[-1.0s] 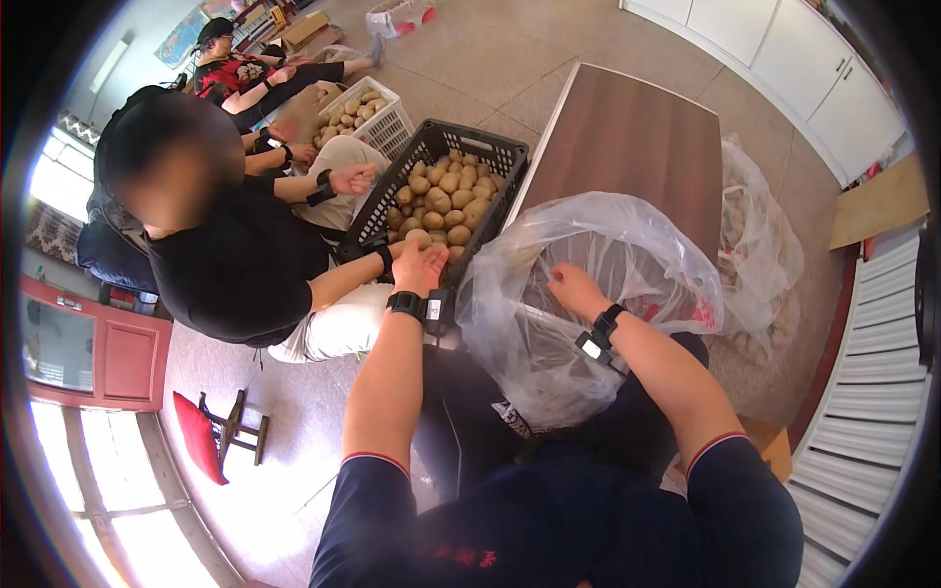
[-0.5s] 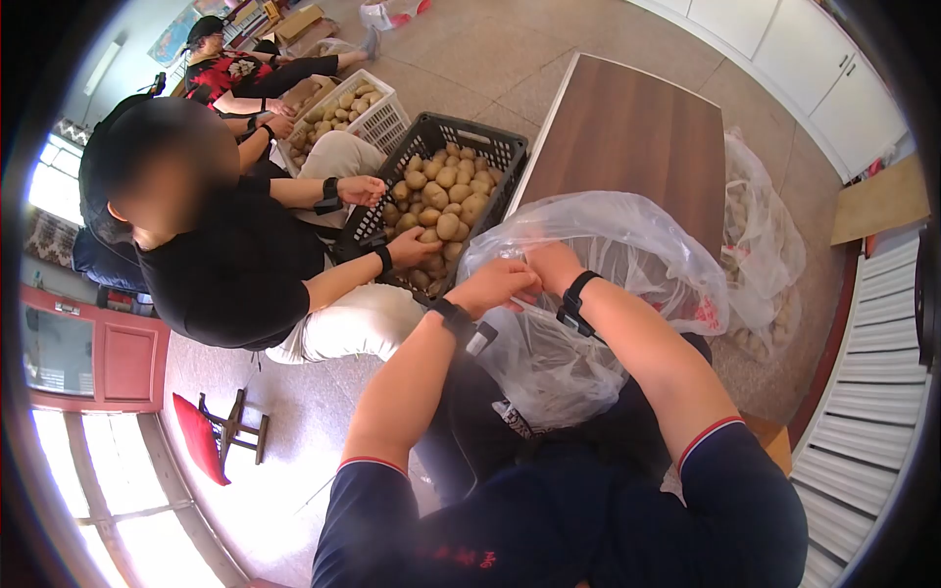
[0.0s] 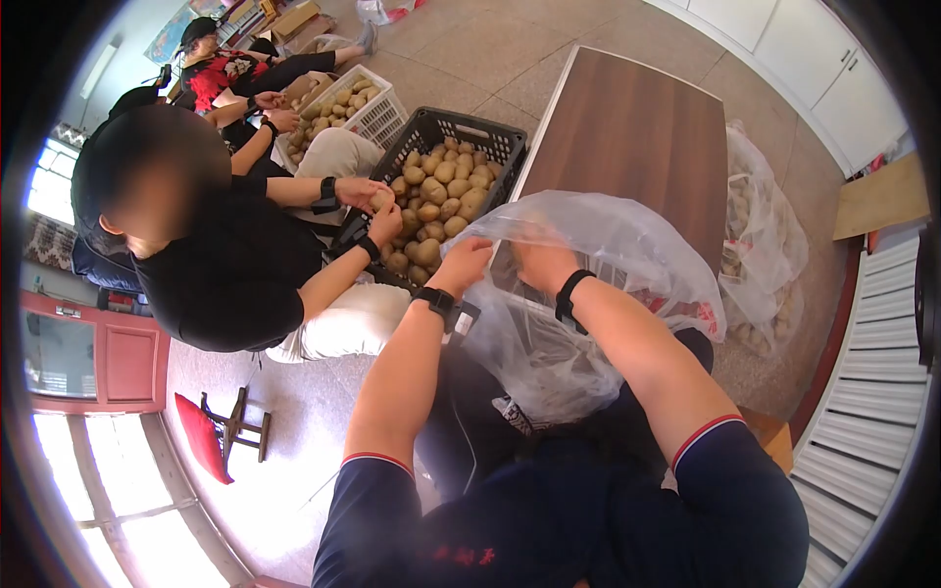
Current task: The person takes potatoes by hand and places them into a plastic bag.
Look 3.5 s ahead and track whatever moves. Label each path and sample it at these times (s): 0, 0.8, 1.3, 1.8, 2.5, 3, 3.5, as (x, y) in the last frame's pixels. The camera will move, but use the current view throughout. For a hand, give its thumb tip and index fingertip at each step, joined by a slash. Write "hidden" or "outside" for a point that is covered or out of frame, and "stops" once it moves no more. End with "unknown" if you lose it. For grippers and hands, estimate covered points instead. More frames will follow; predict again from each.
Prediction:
translucent plastic bag: (582, 298) (588, 305) (583, 306) (582, 304) (571, 315) (571, 312) (585, 309)
large oblong potato: hidden (564, 257) (566, 281) (543, 300) (469, 241) (426, 242) hidden
left hand: (492, 249)/(494, 242) (500, 252)/(500, 247) (503, 256)/(502, 255) (518, 260)/(517, 263) (436, 224)/(455, 233) (423, 230)/(427, 240) (477, 270)/(473, 266)
right hand: (528, 254)/(519, 236) (578, 283)/(567, 259) (579, 298)/(578, 269) (557, 306)/(553, 295) (534, 259)/(520, 268) (584, 286)/(587, 270) (691, 298)/(713, 267)

